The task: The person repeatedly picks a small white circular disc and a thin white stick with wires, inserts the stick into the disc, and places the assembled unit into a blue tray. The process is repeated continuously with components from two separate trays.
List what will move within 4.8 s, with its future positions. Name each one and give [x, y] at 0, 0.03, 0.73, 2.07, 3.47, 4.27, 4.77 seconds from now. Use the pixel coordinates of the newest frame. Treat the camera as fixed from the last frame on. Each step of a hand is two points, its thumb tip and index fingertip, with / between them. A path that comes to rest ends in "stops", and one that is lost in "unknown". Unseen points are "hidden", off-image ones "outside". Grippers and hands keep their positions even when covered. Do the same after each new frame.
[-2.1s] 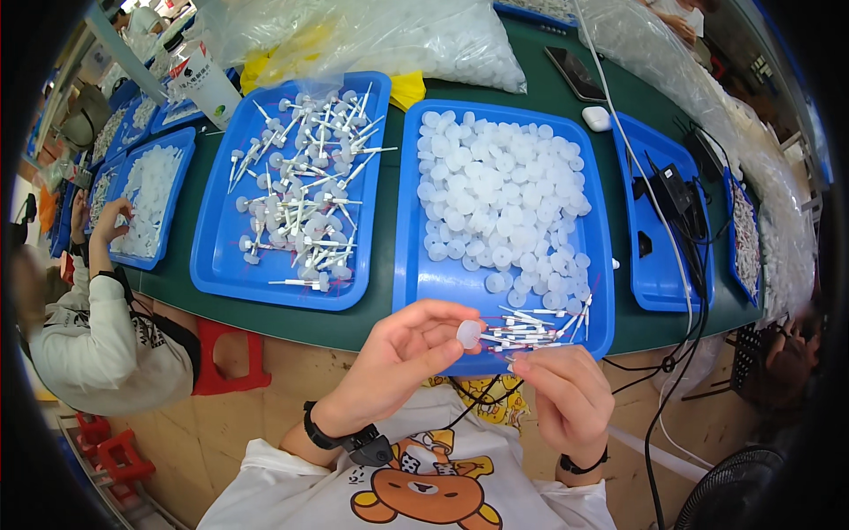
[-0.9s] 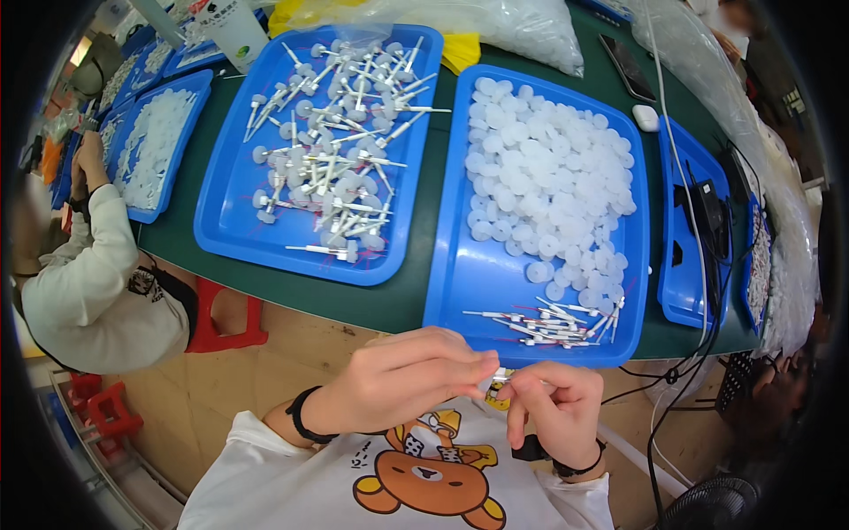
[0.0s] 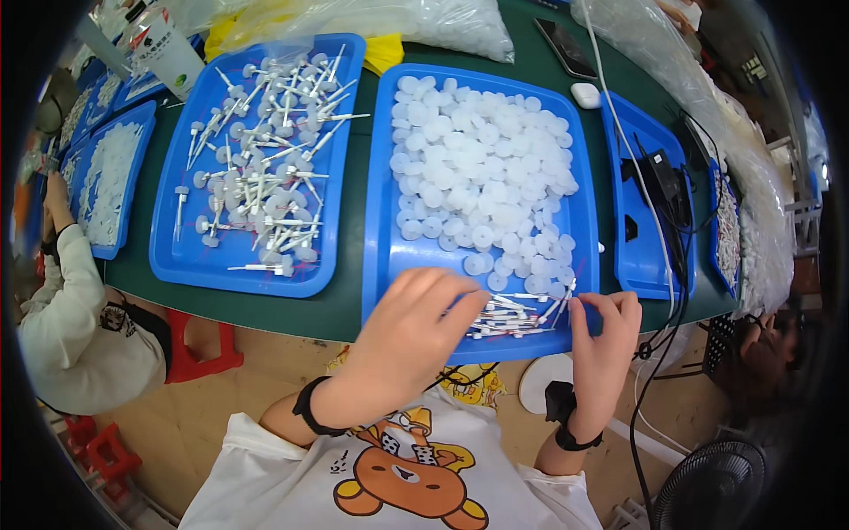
small white plastic disc: hidden hidden hidden hidden [498, 336] [494, 370] [483, 370]
thin white stick with wires: [564, 302] [564, 302] [574, 276] [576, 318] [539, 365] [508, 369] [505, 373]
left hand: [447, 316]/[473, 293] [461, 316]/[490, 293] [494, 297]/[502, 277] [499, 311]/[513, 294] [487, 357]/[488, 311] [482, 404]/[490, 351] [475, 406]/[480, 352]
right hand: [575, 306]/[584, 303] [573, 304]/[584, 302] [570, 282]/[580, 283] [565, 323]/[580, 308] [525, 365]/[533, 354] [482, 379]/[499, 364] [519, 379]/[507, 361]

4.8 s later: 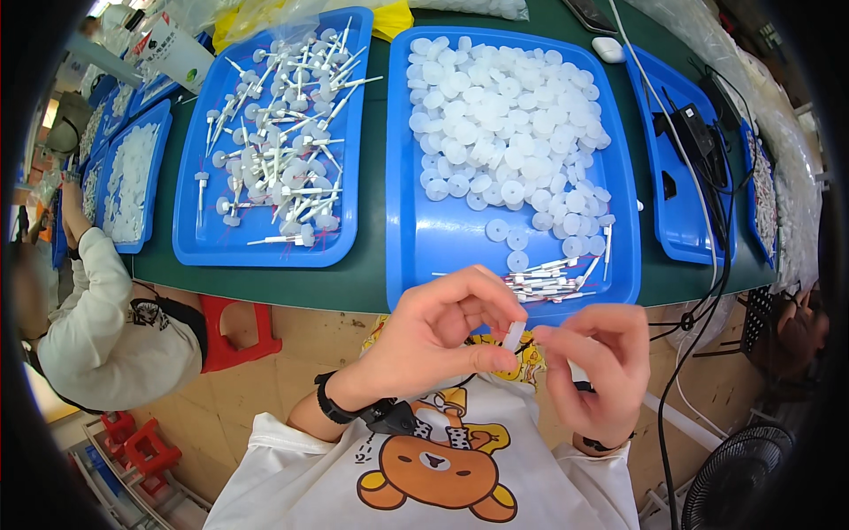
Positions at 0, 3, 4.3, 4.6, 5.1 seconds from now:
small white plastic disc: [513, 335] [208, 216] stops
thin white stick with wires: [539, 339] [222, 230] stops
small white plastic disc: [497, 231] [497, 231] [519, 278] [528, 319] [528, 329]
thin white stick with wires: hidden [463, 252] [628, 362] [614, 364] [589, 355]
left hand: [507, 379]/[513, 318] [447, 268]/[451, 255] [506, 304]/[524, 266] [512, 346]/[541, 298] [516, 354]/[524, 318]

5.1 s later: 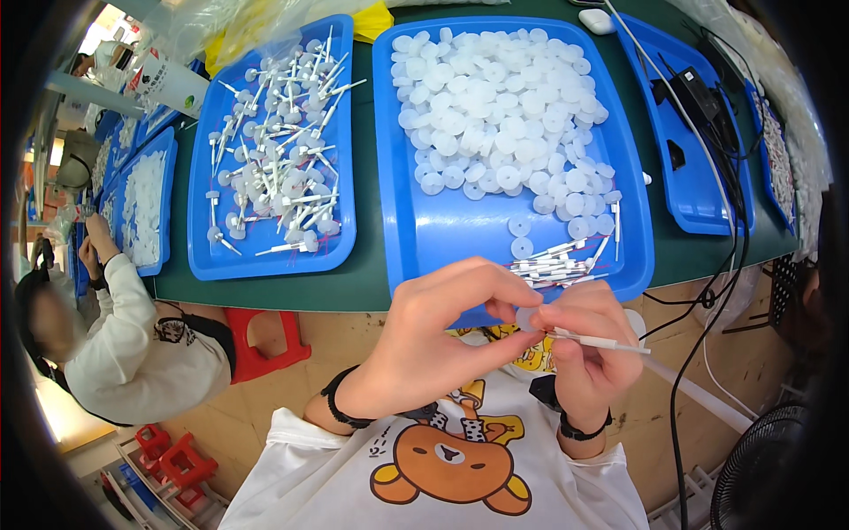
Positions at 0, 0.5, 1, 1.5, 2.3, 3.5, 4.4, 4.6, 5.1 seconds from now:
small white plastic disc: [528, 318] [530, 329] [530, 355] [528, 368] hidden [254, 236] stops
thin white stick with wires: [597, 342] [586, 348] [589, 342] [582, 362] hidden [273, 233] stops
small white plastic disc: [474, 189] [474, 189] [474, 189] [474, 189] [474, 189] [504, 245] [487, 273] [489, 278] [509, 312]
thin white stick with wires: hidden hidden hidden hidden hidden [562, 288] [571, 331] [579, 332] [535, 318]
left hand: [524, 344]/[528, 306] [526, 349]/[536, 309] [534, 376]/[537, 338] [529, 396]/[535, 346] [373, 247]/[353, 210] [495, 267]/[499, 224] [479, 292]/[498, 250] [481, 299]/[501, 257] [509, 353]/[517, 293]
right hand: [525, 343]/[542, 303] [534, 355]/[556, 332] [537, 349]/[561, 334] [528, 374]/[548, 357] [544, 275]/[546, 262] [560, 302]/[564, 265] [558, 342]/[521, 302] [549, 352]/[527, 302] [529, 326]/[544, 300]

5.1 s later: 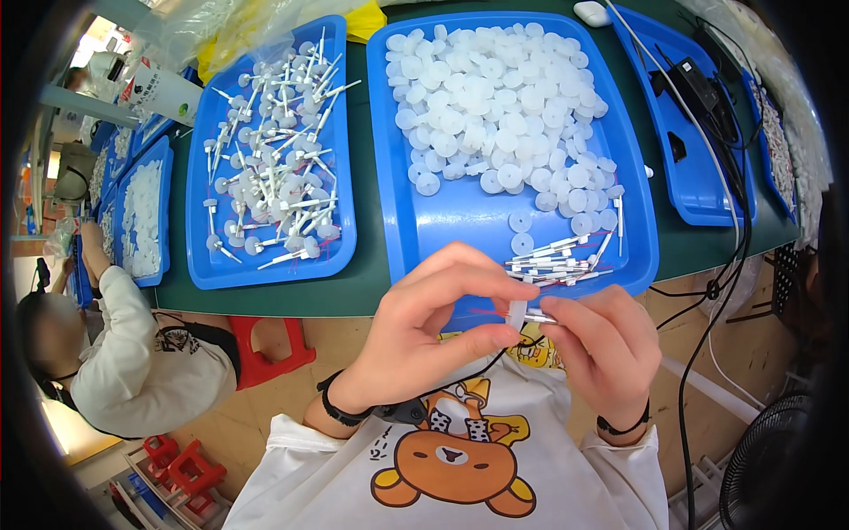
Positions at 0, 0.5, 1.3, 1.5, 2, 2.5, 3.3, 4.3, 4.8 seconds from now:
small white plastic disc: [516, 314] [501, 338] hidden hidden hidden hidden hidden hidden hidden
thin white stick with wires: [541, 318] [526, 346] hidden hidden hidden hidden hidden hidden hidden
small white plastic disc: hidden hidden hidden hidden hidden [461, 210] [496, 298] [507, 372] [334, 267]
thin white stick with wires: hidden hidden [504, 273] [502, 276] [515, 264] [615, 292] [587, 368] [558, 354] [369, 250]
left hand: [517, 354]/[523, 294] [498, 359]/[508, 320] [236, 245]/[212, 226] [310, 244]/[287, 220] [436, 203]/[439, 168] [456, 234]/[456, 194] [481, 318]/[496, 264] [495, 381]/[509, 345] [343, 289]/[318, 252]
right hand: [536, 326]/[551, 299] [518, 344]/[515, 339] [553, 272]/[557, 260] [528, 284]/[533, 271] [535, 275]/[536, 266] [577, 287]/[578, 244] [513, 335]/[519, 311] [518, 360]/[532, 351] [484, 344]/[504, 274]

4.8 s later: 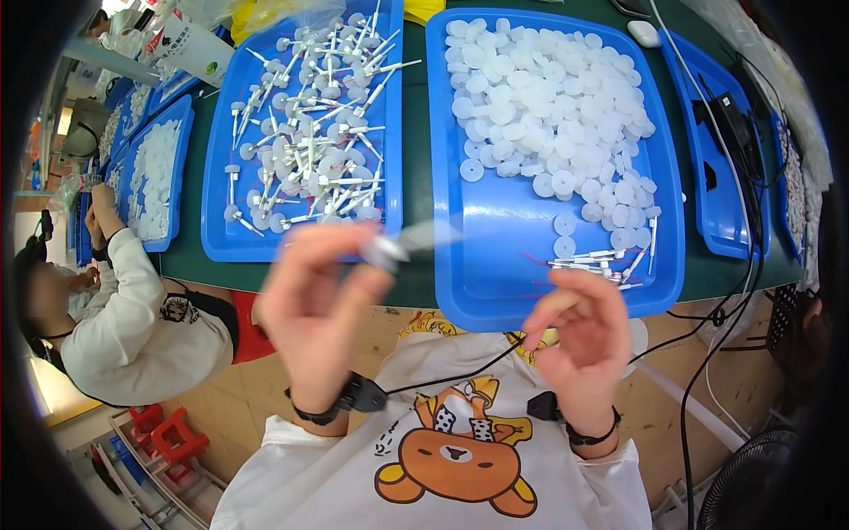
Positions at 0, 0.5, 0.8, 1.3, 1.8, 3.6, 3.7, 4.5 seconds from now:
small white plastic disc: hidden hidden hidden hidden [544, 229] [576, 291] [577, 292] [559, 330]
thin white stick with wires: hidden [573, 262] [568, 259] [658, 258] [651, 278] [626, 294] [628, 295] [605, 323]
left hand: [385, 277]/[365, 236] [472, 256]/[496, 227] [515, 216]/[531, 181] [535, 204]/[537, 178] [537, 244]/[541, 211] [572, 313]/[572, 282] [571, 314]/[571, 282] [551, 354]/[550, 319]
right hand: [523, 347]/[551, 279] [587, 275]/[590, 258] [580, 267]/[582, 257] [641, 261]/[653, 232] [618, 276]/[637, 255] [596, 291]/[613, 289] [596, 290]/[612, 291] [573, 331]/[592, 318]

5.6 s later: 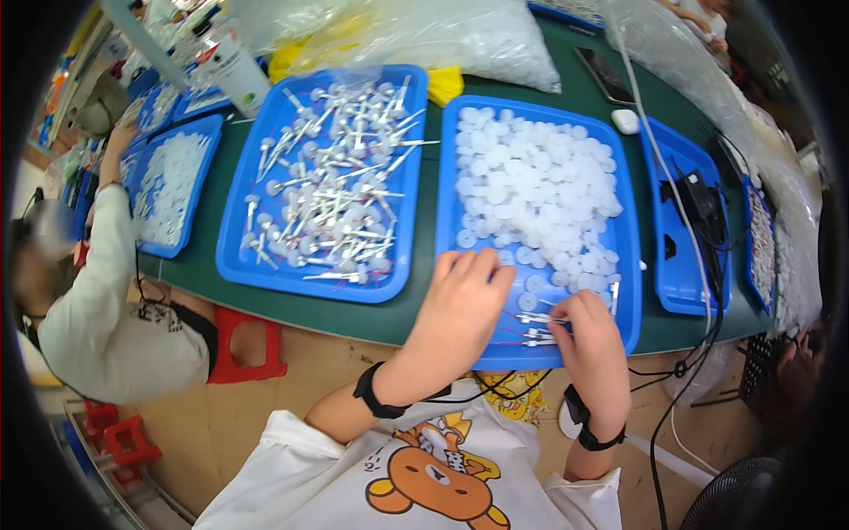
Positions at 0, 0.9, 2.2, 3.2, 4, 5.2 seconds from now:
small white plastic disc: hidden [486, 292] [518, 340] [523, 361] hidden hidden
thin white stick with wires: [547, 319] [607, 300] [594, 345] [568, 354] hidden hidden
small white plastic disc: [527, 302] [527, 302] [527, 302] [527, 302] [527, 302] [538, 328]
thin white stick with wires: hidden [568, 302] [568, 302] [568, 302] [564, 299] [617, 367]
left hand: [498, 296]/[510, 276] [490, 306]/[487, 281] [517, 362]/[522, 324] [523, 374]/[523, 348] [337, 256]/[309, 221] [526, 334]/[537, 310]
right hand: [554, 330]/[559, 316] [599, 302]/[606, 292] [577, 346]/[592, 332] [529, 359]/[539, 344] [564, 314]/[570, 299] [587, 360]/[601, 349]

